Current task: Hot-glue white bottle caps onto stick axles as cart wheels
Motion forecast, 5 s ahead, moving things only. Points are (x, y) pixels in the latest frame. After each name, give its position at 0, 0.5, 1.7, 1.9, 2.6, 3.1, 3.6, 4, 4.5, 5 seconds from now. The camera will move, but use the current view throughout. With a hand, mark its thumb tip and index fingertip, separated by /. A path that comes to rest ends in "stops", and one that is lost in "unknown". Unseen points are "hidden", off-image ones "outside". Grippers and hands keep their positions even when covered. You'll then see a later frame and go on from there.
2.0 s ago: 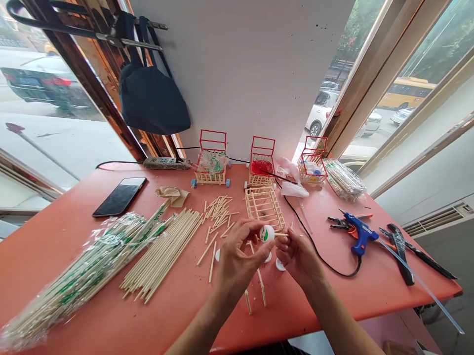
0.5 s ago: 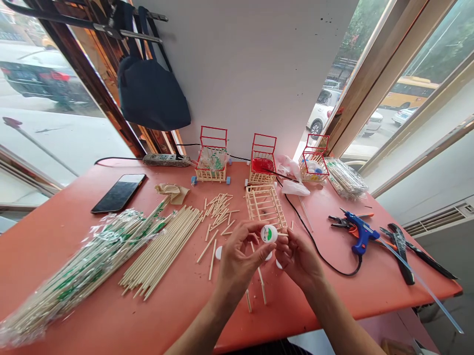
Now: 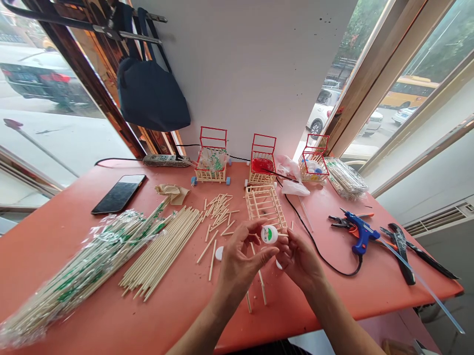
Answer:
white bottle cap with green logo: (270, 235) (269, 235) (257, 228) (256, 228) (257, 228) (259, 229) (262, 227) (264, 229) (261, 232) (263, 236)
wooden axle stick: (284, 236) (284, 235) (282, 256) (281, 257) (283, 259) (283, 259) (279, 259) (271, 255) (268, 253) hidden
left hand: (277, 245)/(266, 222) (275, 241)/(271, 226) (254, 228)/(264, 229) (251, 226)/(262, 227) (253, 226)/(264, 229) (256, 226)/(267, 232) (260, 236)/(268, 227) (262, 240)/(267, 223) (265, 238)/(262, 227) (270, 243)/(265, 231)
right hand: (287, 229)/(286, 233) (287, 229)/(287, 234) (288, 252)/(273, 245) (283, 250)/(266, 242) (276, 253)/(260, 248) (277, 252)/(261, 250) (278, 253)/(263, 250) (272, 254)/(263, 253) (269, 254)/(262, 255) (267, 255)/(264, 259)

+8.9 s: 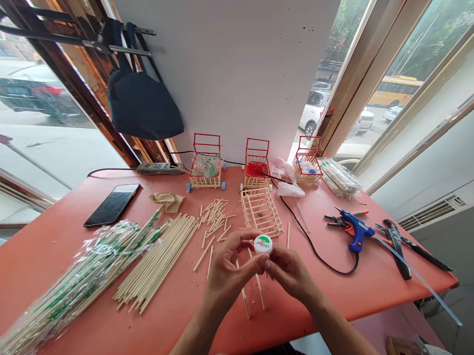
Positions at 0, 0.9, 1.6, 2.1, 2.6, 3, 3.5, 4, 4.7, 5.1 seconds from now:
white bottle cap with green logo: (263, 245) (263, 244) (262, 244) (262, 244) (262, 244) (263, 244) (262, 244) (262, 244) (259, 239) (259, 235)
left hand: (268, 252)/(263, 238) (267, 251)/(263, 237) (265, 252)/(263, 237) (265, 253)/(263, 238) (266, 253)/(263, 239) (269, 251)/(264, 239) (267, 252)/(263, 238) (266, 251)/(262, 238) (264, 247)/(258, 234) (264, 243)/(257, 231)

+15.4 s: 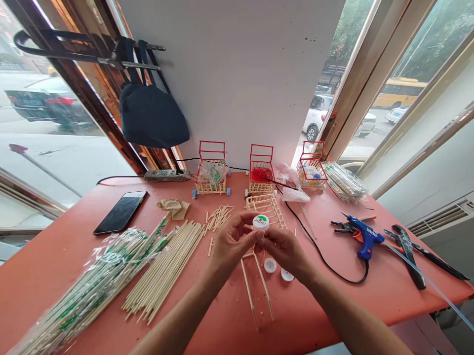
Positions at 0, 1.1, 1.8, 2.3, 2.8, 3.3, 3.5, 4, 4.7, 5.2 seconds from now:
left hand: (268, 230)/(261, 217) (268, 233)/(261, 216) (263, 230)/(259, 216) (264, 230)/(258, 216) (264, 229)/(258, 216) (267, 232)/(259, 218) (268, 234)/(260, 219) (270, 236)/(261, 217) (267, 232)/(261, 215) (234, 211)/(233, 202)
right hand: (256, 237)/(257, 249) (257, 236)/(258, 250) (256, 237)/(257, 251) (259, 236)/(257, 249) (261, 231)/(262, 245) (271, 226)/(272, 247) (270, 226)/(271, 247) (270, 225)/(271, 246) (270, 225)/(266, 246) (274, 223)/(266, 245)

